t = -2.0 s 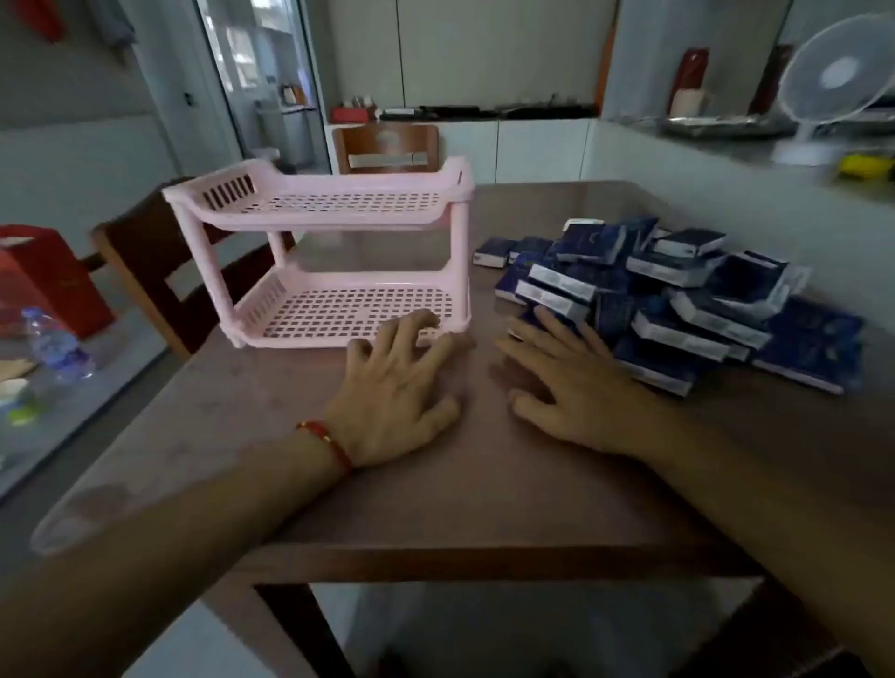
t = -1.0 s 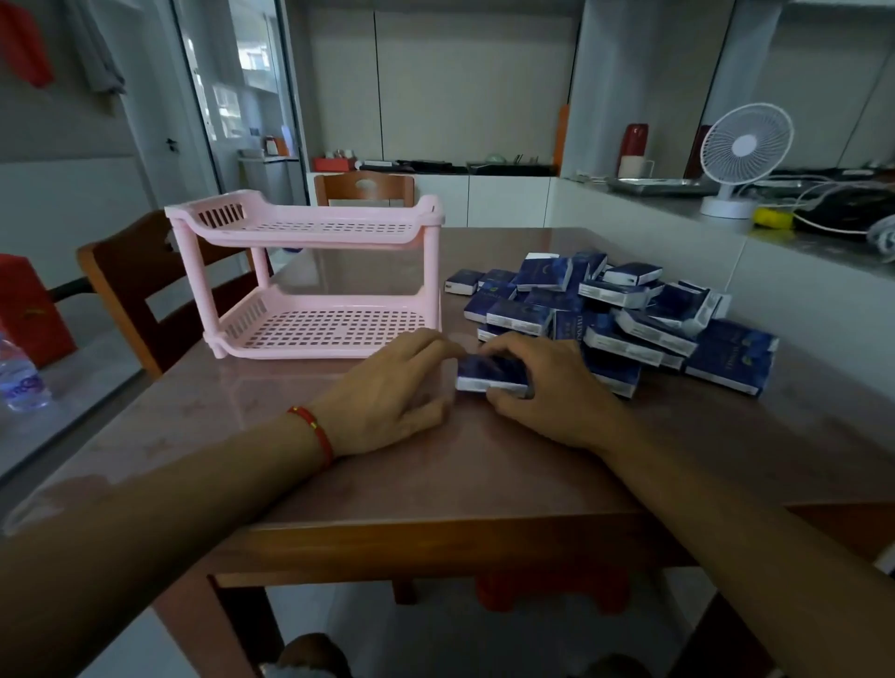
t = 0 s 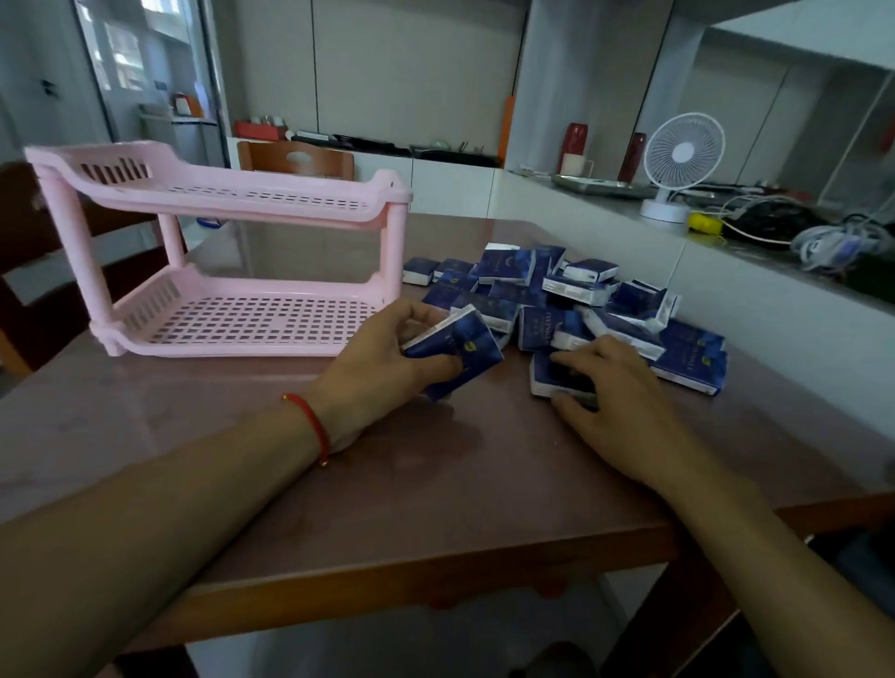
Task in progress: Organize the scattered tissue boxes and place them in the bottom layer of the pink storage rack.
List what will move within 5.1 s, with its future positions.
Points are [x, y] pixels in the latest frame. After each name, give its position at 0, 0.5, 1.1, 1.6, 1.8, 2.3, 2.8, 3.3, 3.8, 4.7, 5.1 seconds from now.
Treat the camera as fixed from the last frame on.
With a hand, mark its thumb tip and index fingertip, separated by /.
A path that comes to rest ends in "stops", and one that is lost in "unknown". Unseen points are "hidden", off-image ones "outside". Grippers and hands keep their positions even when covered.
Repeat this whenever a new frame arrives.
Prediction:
blue tissue pack: [454, 350] [440, 344] [435, 343] [422, 346] [400, 350] [325, 266] [344, 268] stops
blue tissue pack: [559, 375] [545, 360] [478, 379] [423, 377] [405, 385] [322, 284] [336, 282] [335, 280] [346, 275] stops
blue tissue pack: [489, 310] [489, 310] [489, 310] [489, 310] [489, 310] [489, 310] [489, 310] [489, 310] [482, 307] [437, 365] [418, 347]
left hand: [456, 367]/[445, 332] [441, 356]/[433, 330] [463, 398]/[458, 337] [426, 400]/[444, 330] [402, 402]/[413, 353] [322, 303]/[331, 266] [342, 313]/[343, 253] [341, 311]/[346, 258] [330, 293]/[317, 234] [439, 372]/[452, 333] [423, 363]/[429, 332]
right hand: [553, 390]/[551, 344] [565, 348]/[547, 335] [458, 330]/[480, 307] [442, 389]/[436, 318] [430, 385]/[431, 326] [400, 327]/[404, 280] [401, 340]/[397, 302] [419, 337]/[405, 307] [486, 308]/[485, 277] [520, 273]/[511, 280] [469, 344]/[472, 317]

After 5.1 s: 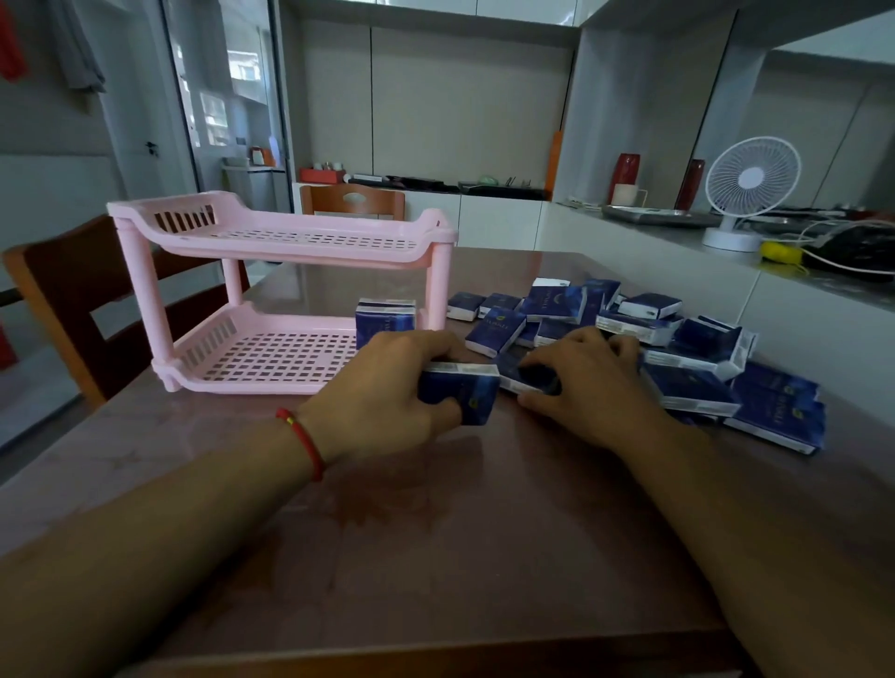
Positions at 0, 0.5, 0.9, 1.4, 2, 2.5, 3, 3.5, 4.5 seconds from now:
blue tissue pack: [460, 391] [451, 367] [461, 365] [440, 385] [366, 315] [383, 322] stops
blue tissue pack: [524, 372] [521, 388] [477, 402] [441, 420] [364, 346] [382, 347] stops
blue tissue pack: [689, 389] [689, 389] [689, 389] [689, 389] [689, 389] [689, 389] [689, 389] [689, 389] [660, 410]
left hand: [465, 409]/[472, 376] [457, 376]/[473, 349] [476, 423]/[485, 357] [432, 436]/[452, 381] [359, 350]/[373, 312] [376, 358]/[374, 297] [391, 367]/[368, 290] [353, 339]/[353, 312] [599, 410]/[598, 350]
right hand: [515, 386]/[518, 357] [532, 345]/[525, 382] [497, 397]/[498, 365] [467, 433]/[471, 382] [482, 384]/[477, 372] [480, 393]/[471, 381] [474, 393]/[465, 382] [492, 382]/[484, 375] [681, 419]/[661, 365]

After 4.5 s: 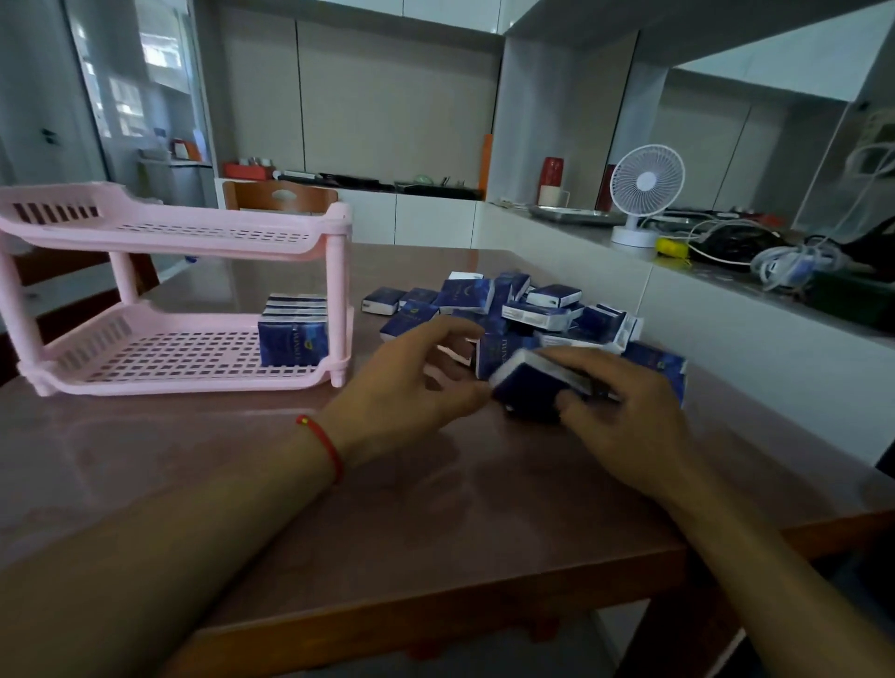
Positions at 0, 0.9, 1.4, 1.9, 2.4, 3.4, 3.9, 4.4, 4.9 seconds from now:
blue tissue pack: [538, 384] [450, 380] [468, 380] [375, 385] [279, 307] [287, 330] stops
blue tissue pack: hidden [506, 422] [473, 414] [377, 424] [277, 340] [282, 356] stops
left hand: [486, 388]/[486, 332] [437, 406]/[457, 351] [474, 442]/[474, 357] [362, 447]/[373, 381] [263, 349]/[270, 310] [275, 366]/[245, 305] [263, 367]/[243, 310] [369, 400]/[362, 390] [500, 361]/[502, 370]
right hand: [556, 391]/[539, 344] [537, 389]/[520, 413] [490, 426]/[490, 362] [405, 427]/[407, 359] [399, 337]/[389, 328] [363, 386]/[358, 338] [390, 382]/[377, 346] [514, 367]/[519, 321] [475, 375]/[494, 349]

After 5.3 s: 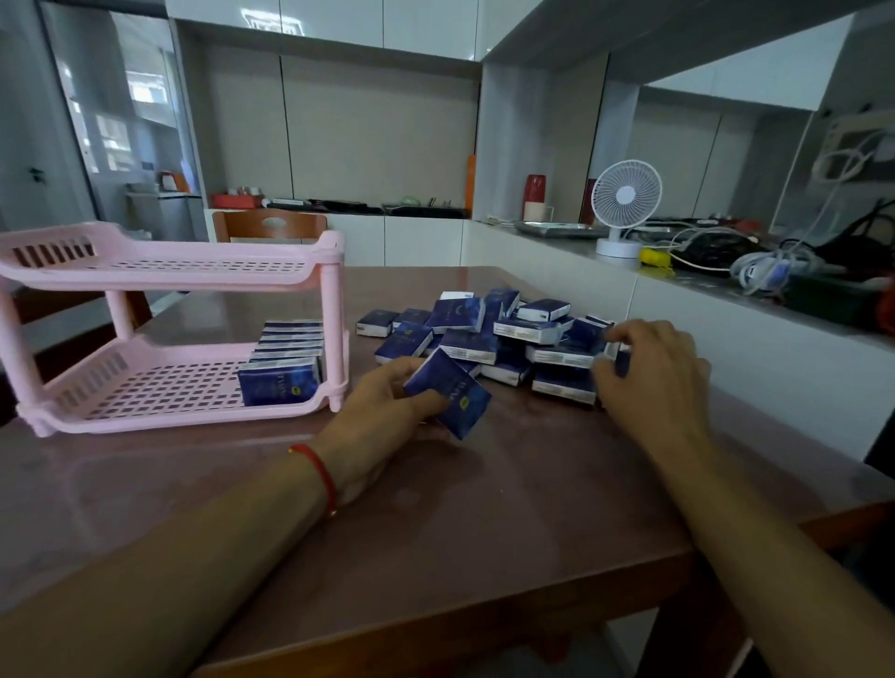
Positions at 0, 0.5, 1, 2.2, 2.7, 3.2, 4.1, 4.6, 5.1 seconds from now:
blue tissue pack: [447, 393] [431, 397] [429, 391] [181, 331] [233, 329] [238, 329] [229, 326] stops
blue tissue pack: [624, 363] [616, 408] [463, 417] [188, 363] [237, 353] [241, 353] [224, 348] stops
blue tissue pack: [564, 355] [564, 355] [564, 355] [564, 355] [564, 355] [564, 355] [549, 347] [556, 345] [461, 393]
left hand: [445, 404]/[450, 378] [438, 409]/[444, 368] [451, 438]/[452, 370] [168, 377]/[174, 329] [220, 354]/[225, 325] [219, 364]/[211, 302] [443, 423]/[447, 389] [462, 406]/[465, 384] [444, 409]/[443, 365]
right hand: [605, 357]/[608, 339] [596, 437]/[601, 378] [448, 454]/[460, 361] [352, 371]/[350, 380] [357, 376]/[354, 388] [357, 377]/[356, 390] [527, 367]/[532, 350] [564, 351]/[560, 338] [595, 358]/[585, 345]

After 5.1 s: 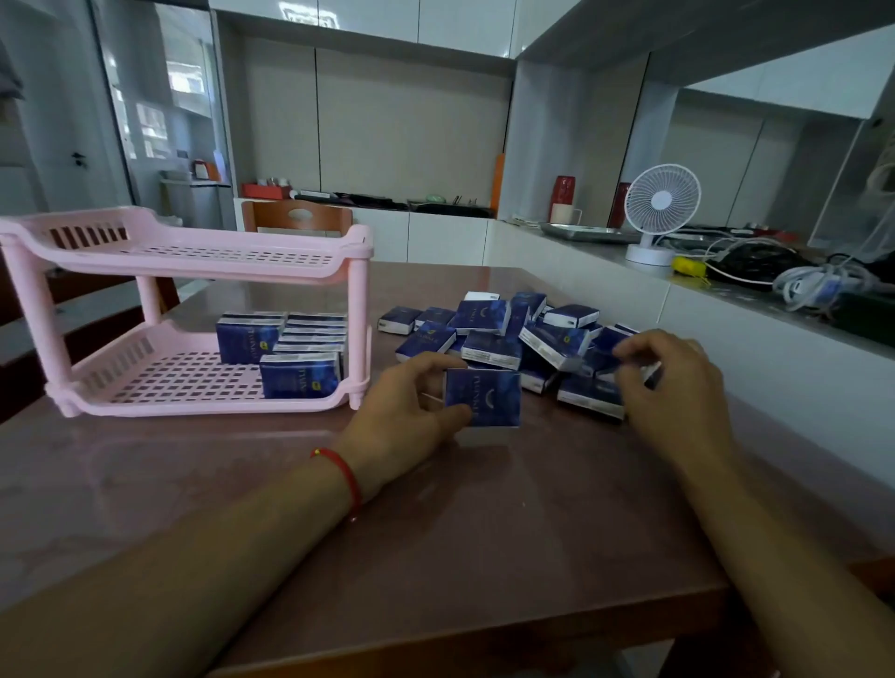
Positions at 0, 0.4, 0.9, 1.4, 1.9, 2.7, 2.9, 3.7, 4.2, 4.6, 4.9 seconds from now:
blue tissue pack: [482, 397] [473, 400] [477, 429] [469, 418] [476, 393] [221, 349] [192, 324] [244, 331] stops
blue tissue pack: [592, 396] [587, 398] [562, 414] [516, 436] [480, 429] [220, 393] [184, 358] [237, 357] stops
blue tissue pack: [552, 345] [552, 345] [552, 345] [552, 345] [552, 345] [552, 345] [552, 345] [552, 345] [552, 345] [552, 345] [559, 363]
left hand: [465, 414]/[466, 368] [452, 409]/[459, 354] [465, 429]/[478, 413] [480, 457]/[488, 387] [473, 446]/[478, 384] [216, 412]/[223, 353] [179, 372]/[185, 322] [232, 371]/[221, 308] [228, 376]/[216, 314] [248, 366]/[231, 339] [419, 452]/[430, 424]
right hand: [627, 370]/[617, 355] [576, 406]/[570, 371] [571, 369]/[552, 369] [498, 371]/[511, 376] [504, 426]/[496, 385] [380, 348]/[377, 353] [401, 372]/[401, 377] [401, 383]/[398, 384] [406, 382]/[402, 385] [445, 373]/[445, 381] [541, 367]/[555, 349]

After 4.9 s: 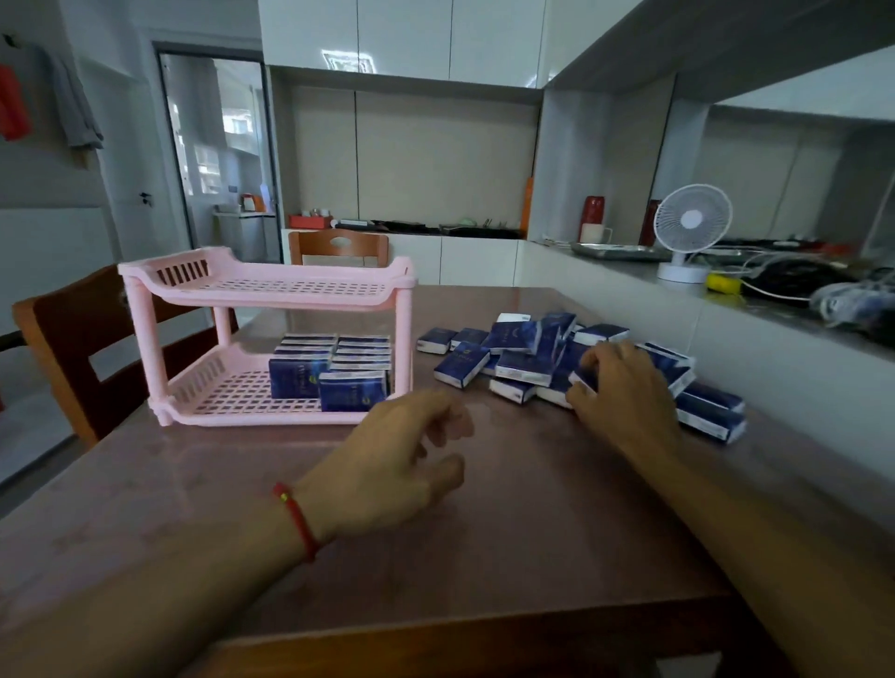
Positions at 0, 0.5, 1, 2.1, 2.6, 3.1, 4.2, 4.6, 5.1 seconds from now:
blue tissue pack: [587, 380] [577, 409] [531, 425] [500, 404] [494, 409] [295, 368] stops
blue tissue pack: [674, 376] [674, 376] [652, 385] [510, 427] [501, 430] [301, 401] [291, 395] stops
left hand: [460, 460]/[470, 435] [529, 423]/[525, 385] [522, 432]/[522, 394] [502, 456]/[501, 403] [506, 450]/[495, 405] [302, 411]/[306, 363] [294, 399]/[284, 375] [277, 315]/[290, 336] [271, 296]/[296, 337]
right hand: [571, 384]/[585, 367] [584, 390]/[564, 394] [636, 400]/[657, 368] [520, 445]/[518, 383] [511, 449]/[505, 384] [451, 390]/[439, 356] [444, 418]/[427, 391] stops

